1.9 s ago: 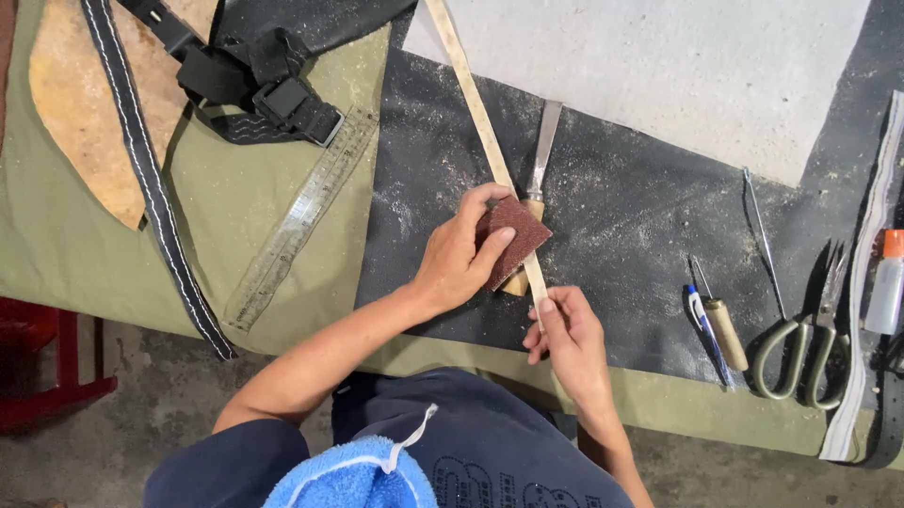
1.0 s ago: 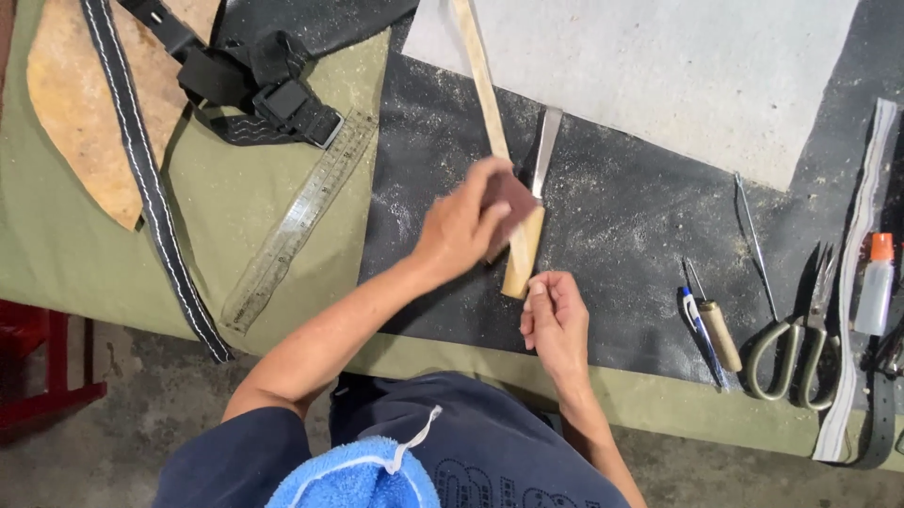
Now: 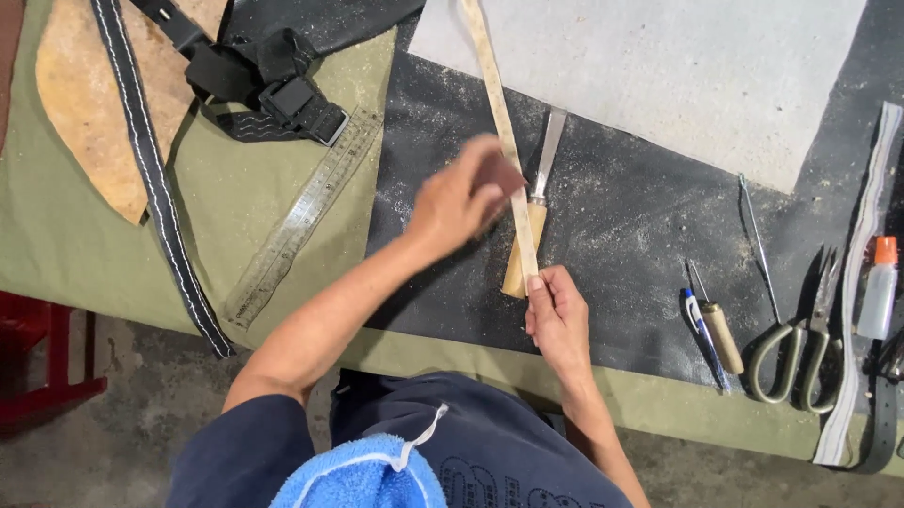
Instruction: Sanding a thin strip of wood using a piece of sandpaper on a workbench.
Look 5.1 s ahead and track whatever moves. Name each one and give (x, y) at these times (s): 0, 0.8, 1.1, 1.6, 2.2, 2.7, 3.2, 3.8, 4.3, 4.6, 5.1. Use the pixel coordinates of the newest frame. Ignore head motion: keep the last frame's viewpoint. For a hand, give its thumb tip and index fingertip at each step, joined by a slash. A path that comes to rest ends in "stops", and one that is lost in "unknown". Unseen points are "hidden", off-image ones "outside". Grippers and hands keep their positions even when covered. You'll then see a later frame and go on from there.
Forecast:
reddish-brown sandpaper piece: (500, 181) (568, 269) (592, 288) (632, 328) (723, 353) (738, 345) (643, 262) (659, 235) (574, 244) (555, 256) (526, 266)
thin pale wood strip: (501, 124) (494, 114) (494, 115) (485, 154) (561, 305) (540, 280) (509, 289) (431, 273) (463, 270) (470, 272) (471, 271)
left hand: (504, 202)/(503, 150) (537, 257)/(532, 199) (512, 231)/(541, 230) (566, 216)/(589, 225) (628, 336)/(635, 309) (563, 277)/(563, 306) (530, 287)/(527, 309) (458, 269)/(458, 290) (490, 258)/(491, 280) stops
right hand: (536, 276)/(526, 293) (575, 276)/(563, 278) (606, 290)/(594, 300) (631, 332)/(631, 325) (714, 362)/(750, 324) (716, 352)/(715, 342) (627, 253)/(641, 242) (643, 219)/(660, 220) (556, 238)/(577, 245) (546, 246)/(561, 256) (531, 249)/(547, 252)

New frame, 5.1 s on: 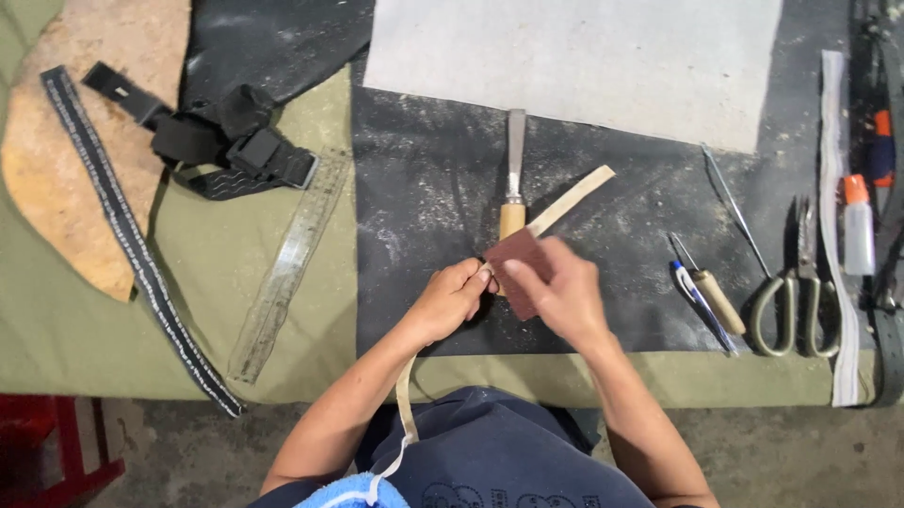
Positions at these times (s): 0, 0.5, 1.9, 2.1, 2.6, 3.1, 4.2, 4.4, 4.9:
reddish-brown sandpaper piece: (518, 271) (563, 234) (604, 238) (707, 211) (558, 275) (544, 292) (517, 268) (558, 241) (571, 228)
thin pale wood strip: (466, 285) (461, 289) (461, 312) (430, 310) (466, 317) (469, 289) (463, 284) (469, 283) (491, 276)
left hand: (485, 272)/(490, 293) (490, 282)/(486, 297) (476, 304)/(478, 327) (453, 296)/(461, 314) (487, 307)/(488, 328) (487, 275)/(488, 300) (480, 272)/(486, 292) (484, 275)/(491, 293) (490, 277)/(496, 299)
right hand: (520, 253)/(536, 253) (550, 230)/(571, 241) (593, 230)/(600, 225) (692, 203)/(690, 195) (550, 262)/(557, 260) (535, 286)/(546, 271) (521, 234)/(534, 241) (541, 225)/(553, 234) (559, 222)/(573, 234)

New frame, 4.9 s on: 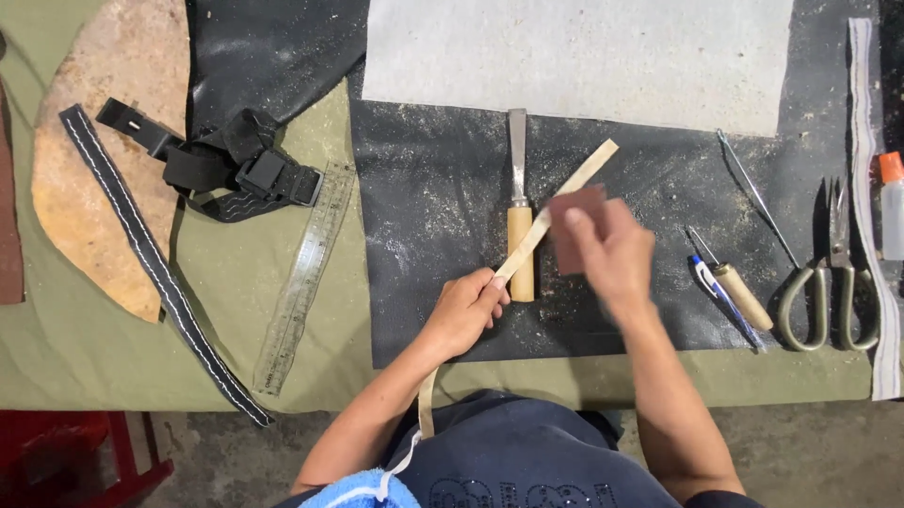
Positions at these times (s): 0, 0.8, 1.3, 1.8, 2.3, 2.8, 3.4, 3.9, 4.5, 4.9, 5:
reddish-brown sandpaper piece: (578, 229) (550, 251) (534, 277) (552, 261) (572, 235) (573, 232) (565, 232) (550, 249) (562, 232) (535, 267) (538, 279)
thin pale wood strip: (499, 281) (506, 269) (507, 270) (513, 262) (518, 259) (524, 255) (526, 248) (523, 253) (527, 247) (526, 236) (531, 238)
left hand: (498, 282)/(505, 304) (492, 284)/(502, 302) (495, 283)/(503, 303) (498, 282)/(503, 305) (494, 286)/(503, 303) (492, 283)/(501, 301) (488, 280)/(501, 295) (489, 278)/(498, 293) (492, 278)/(501, 292) (497, 277)/(496, 259) (498, 284)/(493, 261)
right hand: (564, 224)/(580, 233) (544, 231)/(559, 240) (530, 240)/(544, 248) (540, 245)/(552, 253) (546, 229)/(558, 237) (565, 223)/(577, 231) (549, 224)/(565, 230) (544, 230)/(562, 236) (547, 220)/(564, 230) (536, 246)/(546, 256) (535, 261)/(544, 272)

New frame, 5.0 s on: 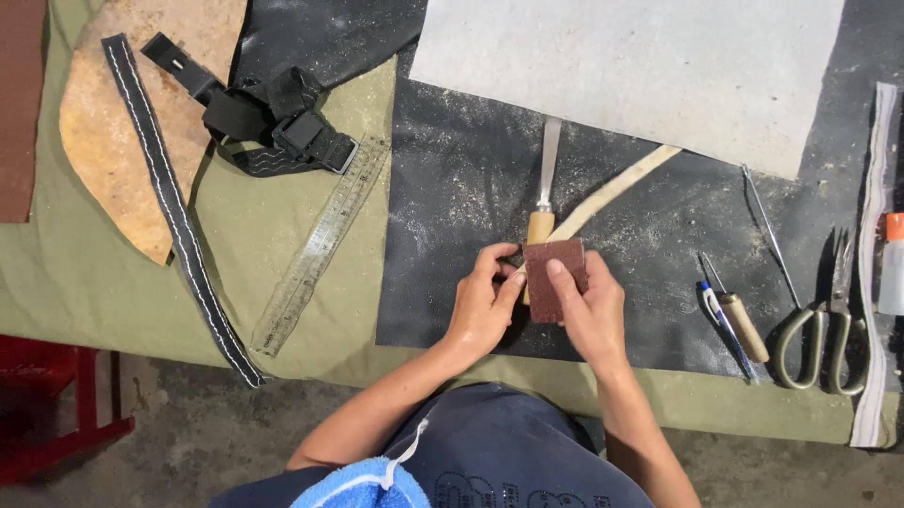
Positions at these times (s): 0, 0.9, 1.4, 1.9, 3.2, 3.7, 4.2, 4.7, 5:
reddish-brown sandpaper piece: (555, 279) (553, 262) (538, 290) (602, 236) (570, 259) (570, 247) (584, 240) (540, 282) (537, 284)
thin pale wood strip: (557, 237) (526, 248) (552, 250) (552, 241) (539, 253) (541, 252) stops
left hand: (517, 277)/(514, 254) (493, 297)/(494, 292) (499, 292)/(500, 295) (496, 293)/(498, 301) (496, 290)/(500, 295) (498, 292)/(503, 294) (498, 301)/(499, 301) (498, 299)/(498, 304) (500, 296)/(499, 316)
right hand: (555, 261)/(561, 273) (551, 250)/(557, 264) (544, 263)/(556, 262) (594, 228)/(594, 226) (557, 250)/(574, 258) (563, 233)/(579, 245) (570, 230)/(580, 243) (541, 258)/(557, 261) (542, 254)/(561, 260)

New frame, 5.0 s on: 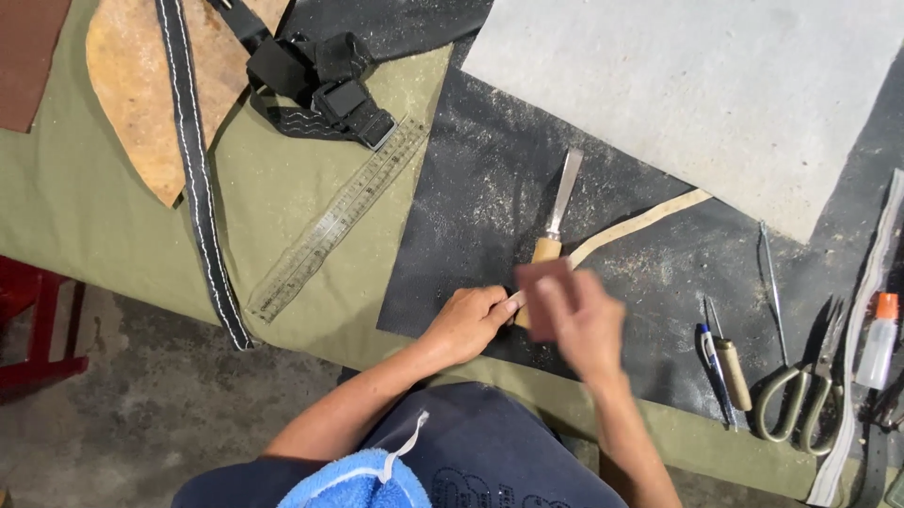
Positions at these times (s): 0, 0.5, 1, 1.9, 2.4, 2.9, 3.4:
reddish-brown sandpaper piece: (547, 296) (580, 282) (586, 273) (566, 282) (548, 293) (594, 261) (569, 275)
thin pale wood strip: (565, 264) (560, 260) (560, 266) (555, 268) (570, 257) (562, 247) (527, 266)
left hand: (510, 302)/(504, 321) (506, 303)/(503, 321) (503, 303)/(504, 321) (466, 313)/(469, 332) (514, 292)/(505, 303) (471, 298)/(466, 317) (498, 293)/(486, 292)
right hand: (558, 268)/(573, 278) (571, 264)/(583, 276) (574, 261)/(589, 272) (563, 264)/(574, 274) (549, 272)/(566, 288) (578, 248)/(590, 260) (558, 255)/(572, 273)

